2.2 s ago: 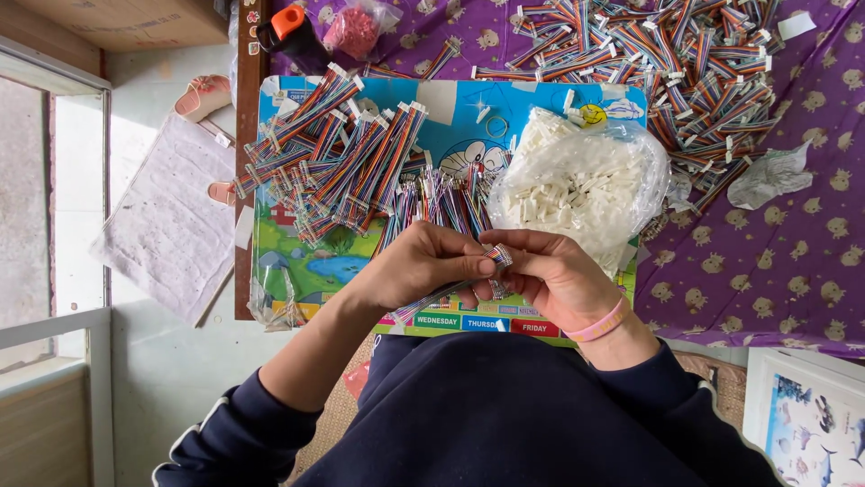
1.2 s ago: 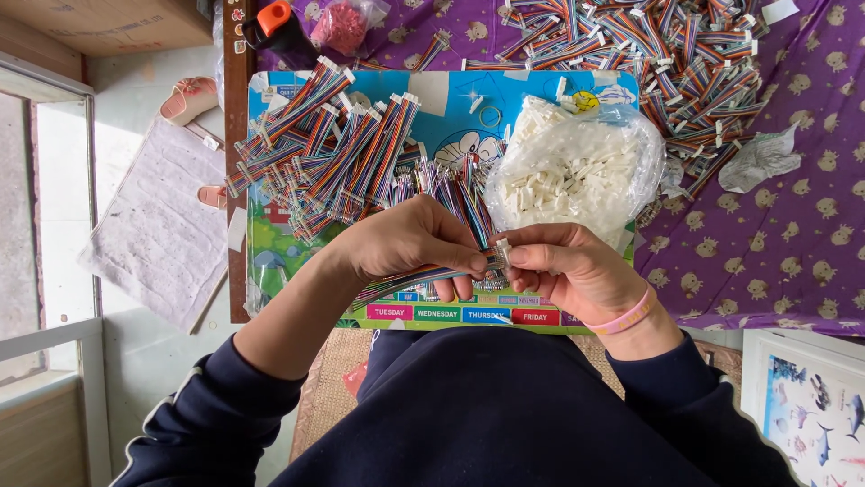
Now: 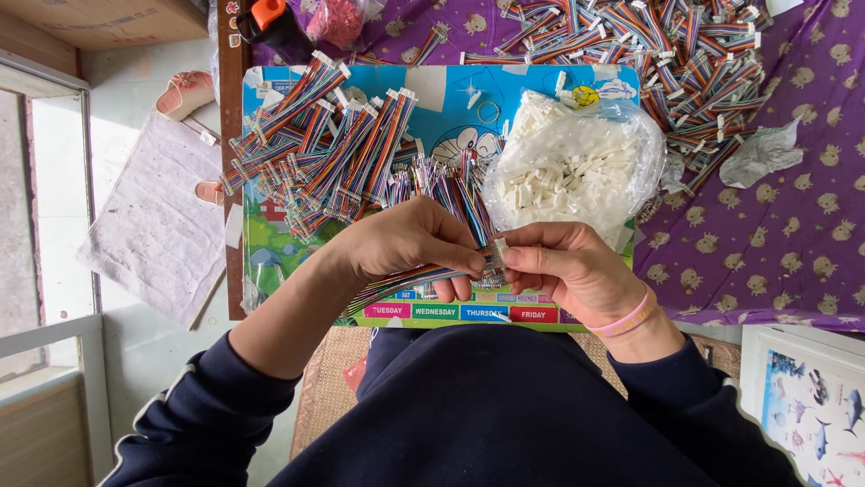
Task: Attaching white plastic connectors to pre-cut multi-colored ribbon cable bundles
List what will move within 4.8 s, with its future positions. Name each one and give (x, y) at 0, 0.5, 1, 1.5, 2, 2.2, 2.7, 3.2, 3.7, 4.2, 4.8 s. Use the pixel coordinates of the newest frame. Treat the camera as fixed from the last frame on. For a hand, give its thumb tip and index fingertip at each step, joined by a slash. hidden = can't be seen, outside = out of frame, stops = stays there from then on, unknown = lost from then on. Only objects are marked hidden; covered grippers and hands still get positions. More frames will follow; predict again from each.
multi-colored ribbon cable: (416, 277) (416, 281) (422, 287) (419, 270) (423, 253) (422, 254) (389, 201) (358, 151) stops
multi-colored ribbon cable: hidden hidden hidden hidden hidden hidden (463, 220) (484, 204) (490, 166) (473, 174) (478, 263)
white plastic connector: (500, 250) (495, 253) (491, 252) (482, 252) (489, 231) (486, 233) (423, 168) (354, 97) stops
left hand: (486, 273)/(485, 275) (483, 275)/(482, 279) (483, 267)/(486, 283) (473, 265)/(472, 286) (472, 236)/(465, 256) (472, 241)/(462, 258) (436, 202)/(443, 212) (475, 232)/(485, 244) (516, 235)/(513, 255) (483, 179)/(497, 186) (521, 224)/(520, 238)
right hand: (514, 257)/(501, 244) (506, 257)/(496, 251) (495, 264)/(493, 255) (484, 264)/(480, 256) (491, 242)/(489, 231) (486, 242)/(484, 234) (481, 239)/(481, 245) (511, 237)/(510, 248) (503, 234)/(498, 248) (491, 255)/(497, 273) (514, 193)/(509, 211)

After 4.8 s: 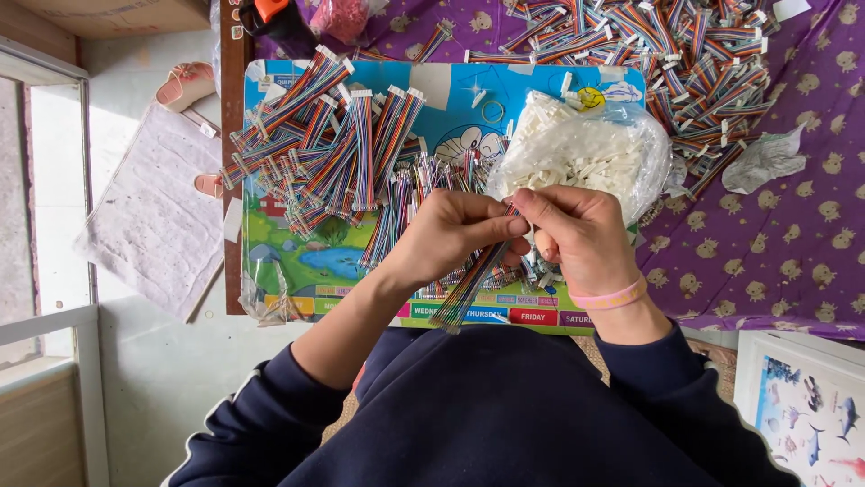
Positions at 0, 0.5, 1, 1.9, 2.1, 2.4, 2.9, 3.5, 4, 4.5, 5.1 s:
multi-colored ribbon cable: (482, 264) (476, 255) (469, 256) (448, 275) (445, 279) (431, 278) (426, 269) (427, 272) (426, 265) (431, 243) (441, 240)
white plastic connector: hidden hidden hidden (496, 229) (495, 238) (509, 246) (507, 248) (502, 244) (495, 241) (498, 229) (508, 224)
left hand: (527, 225)/(525, 239) (523, 224)/(521, 236) (511, 221)/(514, 230) (498, 261)/(504, 262) (503, 274)/(508, 272) (493, 275)/(498, 273) (494, 271)/(496, 271) (488, 266)/(482, 273) (483, 259)/(478, 272) (488, 246)/(483, 264) (482, 216)/(479, 236)
right hand: (520, 193)/(515, 211) (531, 185)/(525, 228) (535, 188)/(511, 196) (510, 238)/(498, 222) (509, 244)/(495, 240) (523, 246)/(506, 240) (521, 253)/(504, 245) (511, 251)/(500, 245) (501, 252)/(495, 246) (500, 239)/(495, 235) (513, 234)/(506, 226)

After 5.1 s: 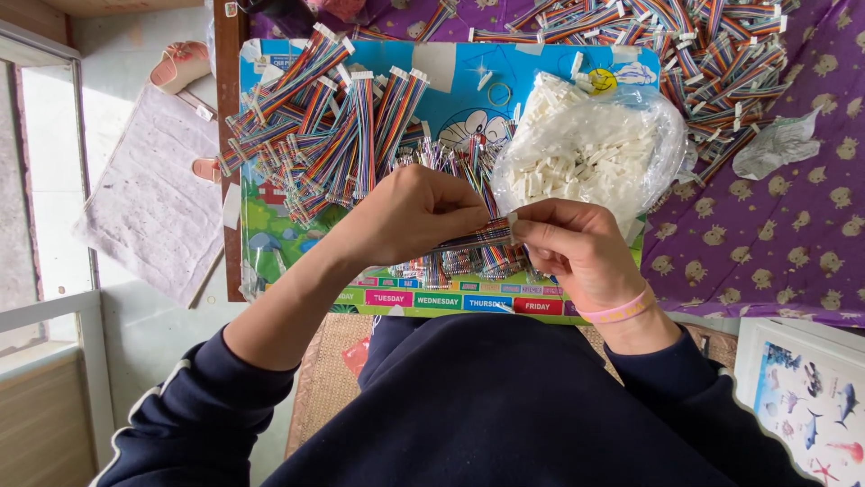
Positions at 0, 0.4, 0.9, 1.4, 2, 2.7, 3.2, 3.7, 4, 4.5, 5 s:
multi-colored ribbon cable: (443, 241) (441, 239) (438, 239) (434, 241) (358, 126) stops
multi-colored ribbon cable: hidden hidden hidden hidden (489, 185) (482, 164) (458, 202) (465, 270) (467, 259) (449, 244) (457, 276)
white plastic connector: (512, 222) (513, 222) (509, 221) (501, 218) (399, 85) stops
left hand: (485, 213)/(482, 233) (490, 228)/(487, 244) (492, 230)/(482, 253) (478, 224)/(472, 242) (488, 229)/(501, 237) (508, 196)/(502, 224) (452, 125)/(474, 135) (516, 229)/(515, 239) (513, 220)/(513, 231) (486, 204)/(492, 210) (502, 260)/(507, 264)
right hand: (517, 230)/(510, 222) (516, 228)/(510, 224) (511, 226)/(508, 220) (501, 223)/(500, 221) (513, 233)/(513, 245) (492, 263)/(505, 287) (479, 290)/(491, 315) (522, 186)/(519, 224) (520, 188)/(517, 219) (532, 223)/(517, 185) (520, 217)/(508, 202)

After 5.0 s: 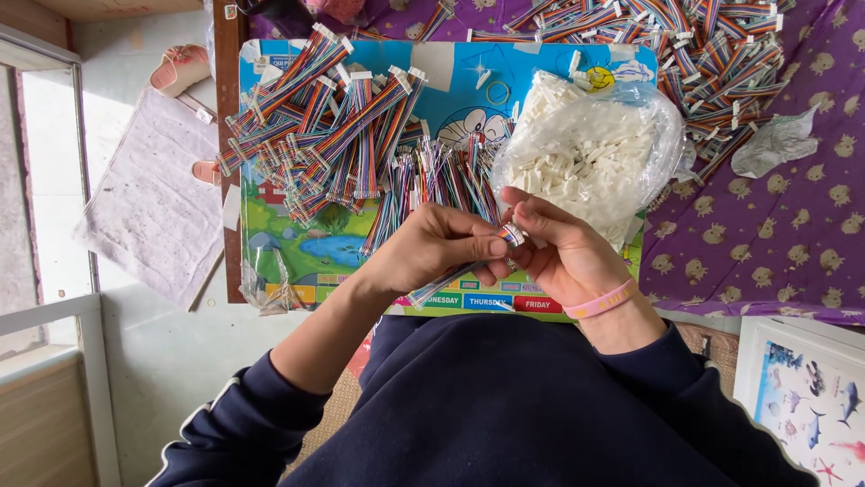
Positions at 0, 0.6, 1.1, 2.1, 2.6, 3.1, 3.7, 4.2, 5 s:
multi-colored ribbon cable: (461, 268) (440, 274) (435, 263) (432, 269) (441, 250) (441, 236) (370, 140) stops
multi-colored ribbon cable: hidden hidden hidden hidden hidden hidden hidden (496, 208) (512, 154)
white plastic connector: (508, 216) (511, 240) (517, 239) (508, 242) (509, 239) (510, 219) (410, 99) stops
left hand: (505, 251)/(511, 256) (499, 261)/(500, 266) (498, 263)/(498, 263) (497, 257)/(494, 270) (492, 246)/(490, 265) (496, 224)/(483, 243) (476, 192)/(476, 169) (473, 231)/(466, 247) (523, 232)/(533, 257)
right hand: (522, 211)/(511, 196) (518, 245)/(502, 233) (533, 243)/(515, 233) (508, 249)/(506, 243) (505, 245)/(502, 241) (513, 227)/(510, 221) (501, 264)/(519, 266) (512, 239)/(527, 267) (506, 248)/(517, 273)

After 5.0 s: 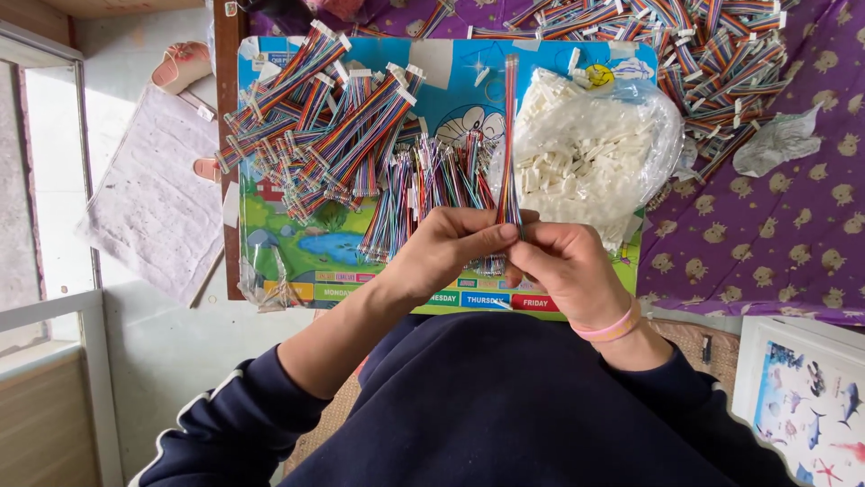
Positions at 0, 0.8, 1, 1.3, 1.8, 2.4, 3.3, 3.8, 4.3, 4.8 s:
multi-colored ribbon cable: (508, 152) (471, 269) (471, 268) (469, 267) (462, 255) (451, 277) (432, 278) (426, 275) (428, 270) (435, 273)
white plastic connector: hidden hidden hidden hidden hidden (505, 226) (516, 252) (514, 255) (514, 251) (511, 245)
left hand: (518, 230)/(528, 255) (525, 224)/(525, 238) (527, 224)/(525, 241) (526, 223)/(524, 240) (511, 213)/(512, 229) (507, 256)/(509, 266) (498, 271)/(498, 275) (496, 272)/(494, 278) (496, 268)/(494, 274) (500, 263)/(497, 276)
right hand: (502, 246)/(513, 271) (518, 190)/(509, 200) (522, 189)/(511, 201) (525, 190)/(520, 211) (535, 187)/(508, 191) (515, 244)/(494, 211) (530, 253)/(514, 244) (526, 259)/(514, 245) (524, 253)/(512, 244) (514, 247)/(511, 240)

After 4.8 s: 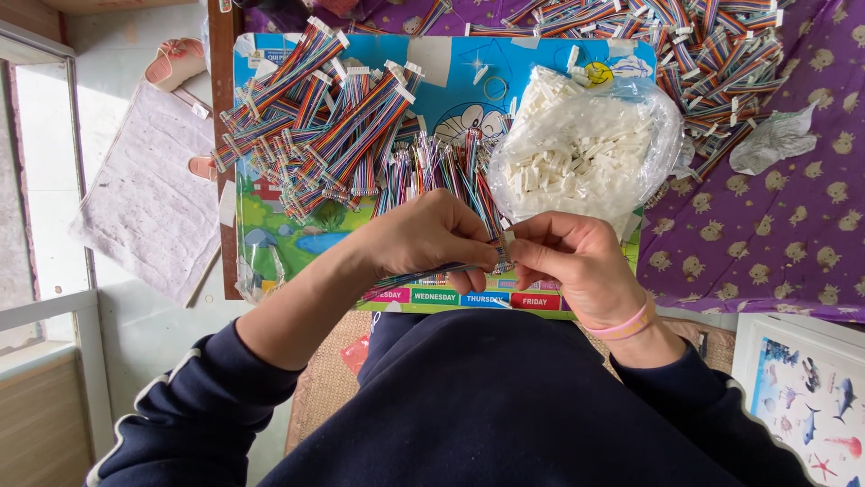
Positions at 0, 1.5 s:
multi-colored ribbon cable: (432, 272) (428, 229)
white plastic connector: (508, 243) (513, 225)
left hand: (497, 261)/(494, 274) (488, 240)/(476, 234)
right hand: (511, 246)/(508, 238) (516, 229)/(512, 230)

